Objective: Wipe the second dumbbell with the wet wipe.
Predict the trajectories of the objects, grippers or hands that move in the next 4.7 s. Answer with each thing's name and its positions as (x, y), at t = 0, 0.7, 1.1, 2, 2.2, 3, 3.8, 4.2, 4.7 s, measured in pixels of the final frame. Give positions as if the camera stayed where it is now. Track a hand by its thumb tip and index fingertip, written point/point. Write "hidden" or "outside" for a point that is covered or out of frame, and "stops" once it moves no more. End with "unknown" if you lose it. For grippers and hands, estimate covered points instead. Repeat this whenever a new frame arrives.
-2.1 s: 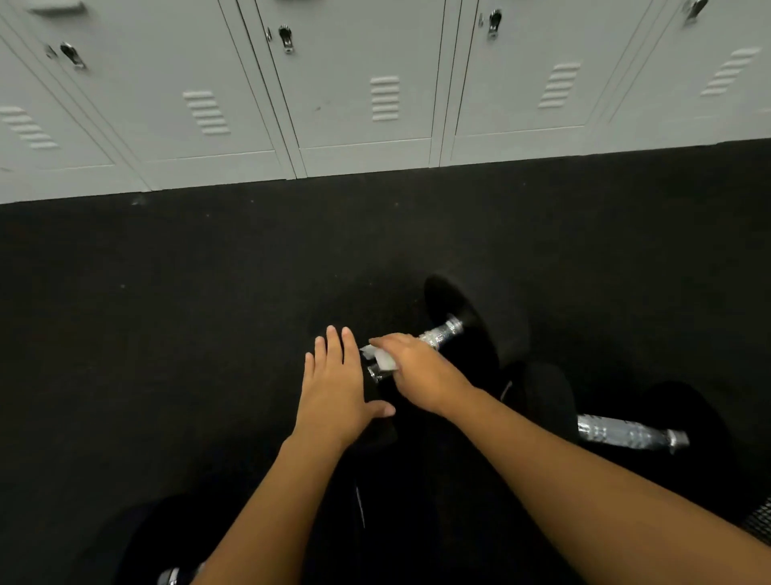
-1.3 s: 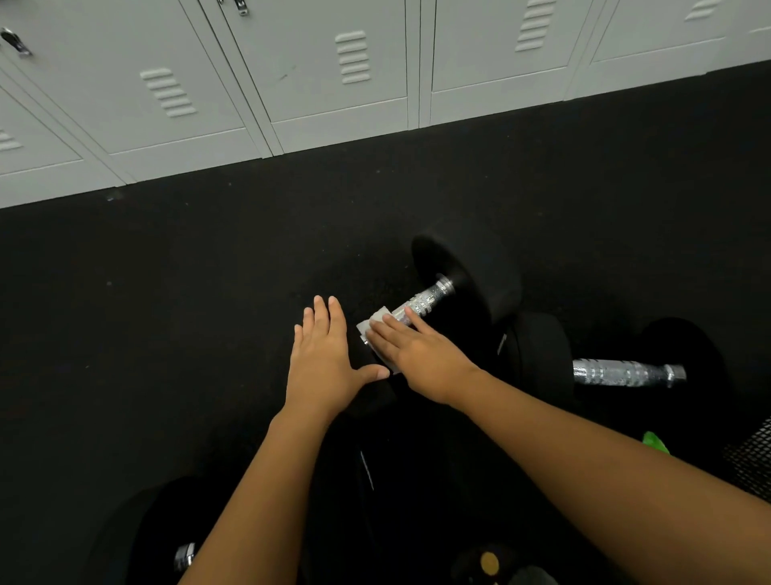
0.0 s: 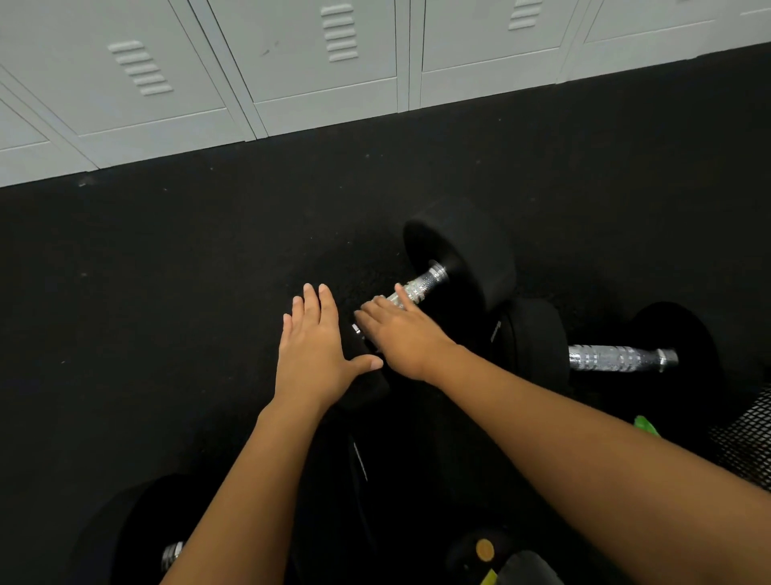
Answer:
white wet wipe: (381, 303) (376, 305) (381, 321) (395, 300) (384, 302) hidden hidden (374, 295) (377, 293)
right hand: (374, 340)/(354, 300) (383, 340)/(362, 295) (379, 334)/(358, 292) (385, 306)/(392, 277) (377, 330)/(376, 295) (403, 287)/(417, 276) (402, 287)/(418, 282) (367, 291)/(380, 299) (368, 285)/(385, 294)

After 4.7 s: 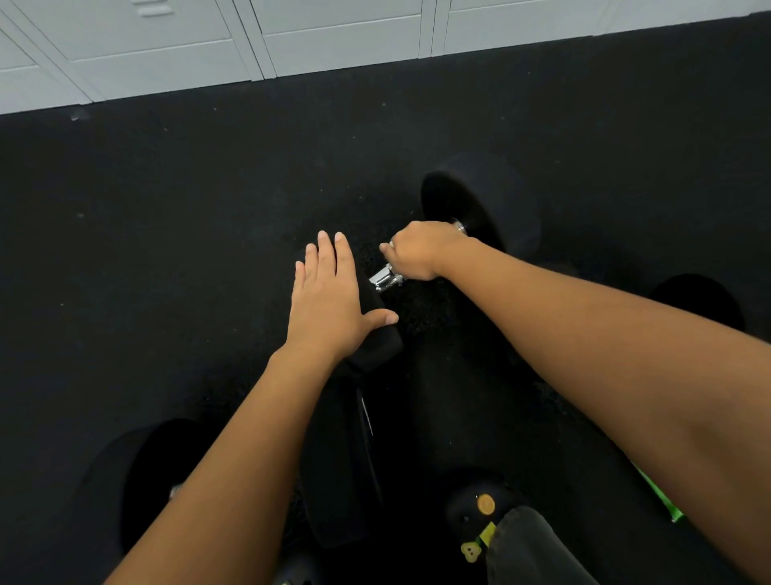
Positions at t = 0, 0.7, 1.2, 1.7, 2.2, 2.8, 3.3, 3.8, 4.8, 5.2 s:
white wet wipe: (392, 248) (377, 277) (380, 275) (385, 266) (418, 284) (432, 242) (388, 269) (422, 249) (383, 270) (391, 266)
left hand: (397, 307)/(337, 223) (397, 308)/(339, 224) (398, 308)/(338, 224) (397, 307)/(337, 224) (410, 260)/(409, 235) (382, 269)/(379, 254) (386, 301)/(350, 235) stops
right hand: (384, 239)/(400, 251) (372, 265)/(385, 282) (382, 278)/(376, 258) (388, 275)/(382, 265) (417, 256)/(393, 262) (446, 229)/(434, 216) (409, 270)/(377, 250) (385, 285)/(366, 264) (406, 269)/(375, 251) (417, 269)/(383, 248)

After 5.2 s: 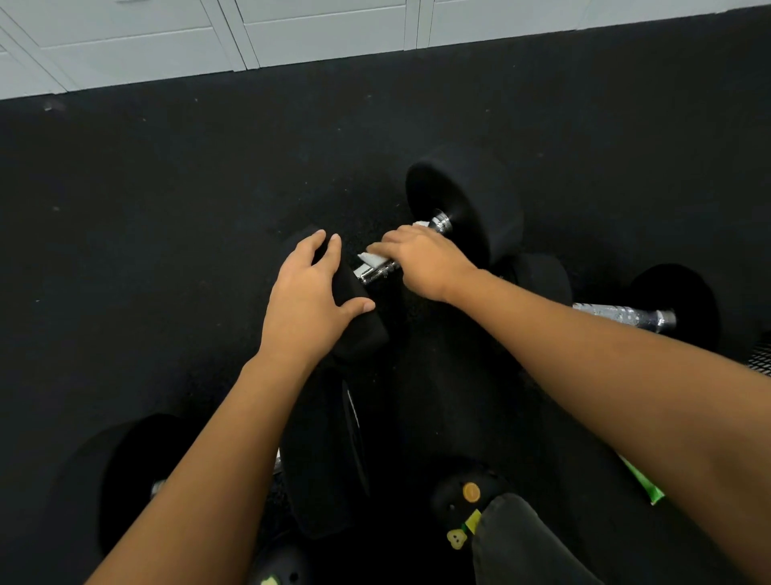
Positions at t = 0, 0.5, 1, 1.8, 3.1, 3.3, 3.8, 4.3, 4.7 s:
white wet wipe: (376, 258) (390, 250) (378, 243) (428, 228) (440, 234) (428, 239) (435, 238) (439, 234) (423, 246)
left hand: (370, 297)/(334, 222) (370, 297)/(334, 223) (369, 297)/(336, 224) (440, 226)/(422, 194) (442, 227)/(419, 231) (426, 239)/(408, 233) (442, 230)/(421, 231) (448, 226)/(430, 225) (429, 239)/(404, 237)
right hand: (401, 260)/(367, 240) (411, 256)/(383, 230) (409, 245)/(383, 222) (490, 157)/(478, 133) (472, 183)/(463, 146) stops

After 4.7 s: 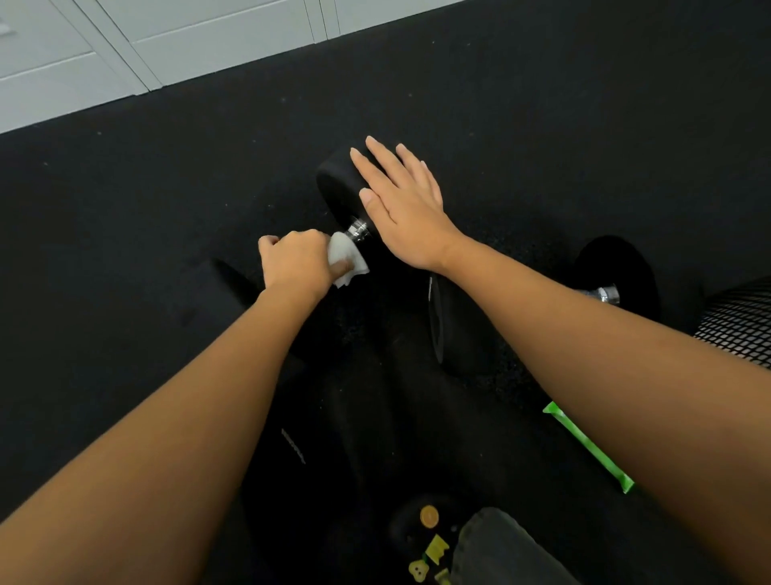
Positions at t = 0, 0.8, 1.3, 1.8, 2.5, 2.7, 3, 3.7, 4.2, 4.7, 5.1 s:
white wet wipe: (346, 258) (324, 278) (330, 274) (323, 280) (315, 289) (299, 307) (290, 308) hidden hidden (287, 307) (314, 283)
left hand: (348, 249)/(325, 251) (325, 277)/(298, 272) (338, 272)/(309, 266) (328, 279)/(295, 276) (322, 291)/(283, 282) (291, 313)/(266, 291) (288, 320)/(261, 265) (299, 301)/(288, 281) (288, 302)/(285, 293) (277, 307)/(260, 279) (315, 280)/(289, 291)

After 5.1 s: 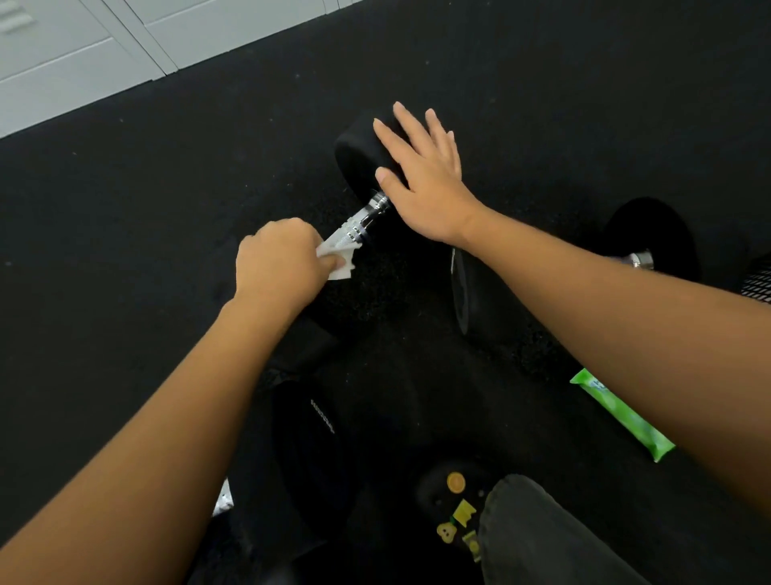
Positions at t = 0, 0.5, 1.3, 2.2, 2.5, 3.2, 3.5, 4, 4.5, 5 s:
white wet wipe: (337, 257) (324, 256) (345, 285) (328, 272) (332, 259) (322, 277) (334, 281) (326, 264) (352, 251) (367, 232)
left hand: (338, 253)/(313, 265) (342, 249)/(332, 233) (300, 243)/(269, 223) (283, 238)/(283, 242) (283, 237)/(282, 242) (281, 236)/(285, 251) stops
right hand: (386, 165)/(377, 123) (324, 244)/(337, 254) (345, 274)/(344, 269) (363, 219)/(301, 250) (384, 207)/(317, 238) (364, 218)/(293, 255) (379, 214)/(307, 250) (358, 207)/(299, 241) (374, 215)/(338, 229) (380, 222)/(365, 212)

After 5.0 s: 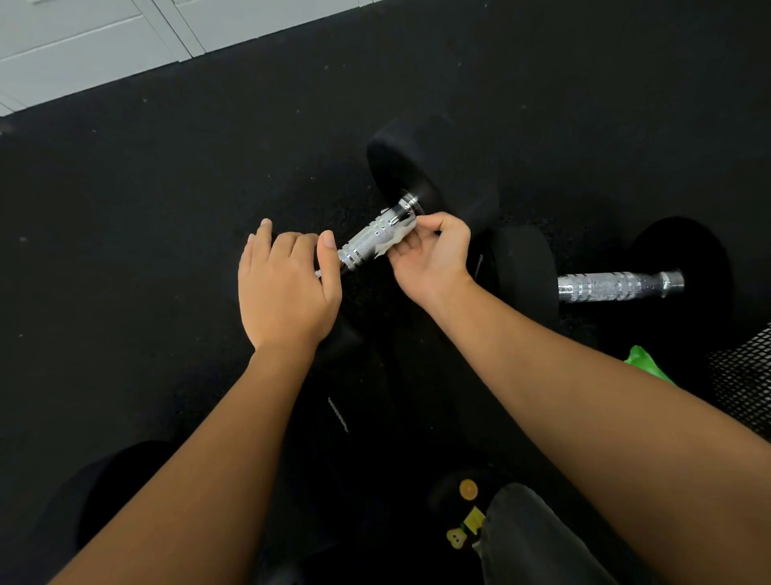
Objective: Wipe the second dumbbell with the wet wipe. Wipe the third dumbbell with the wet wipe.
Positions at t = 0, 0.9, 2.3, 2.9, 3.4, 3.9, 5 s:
white wet wipe: (396, 233) (392, 238) (767, 375) outside (706, 310) (653, 279) (652, 300)
left hand: (315, 233)/(314, 253) (314, 235)/(313, 256) outside/(741, 243) outside (730, 287)/(700, 254) (658, 266)/(644, 247) (652, 274)/(642, 282)
right hand: (411, 224)/(395, 212) (396, 219)/(380, 216) unknown

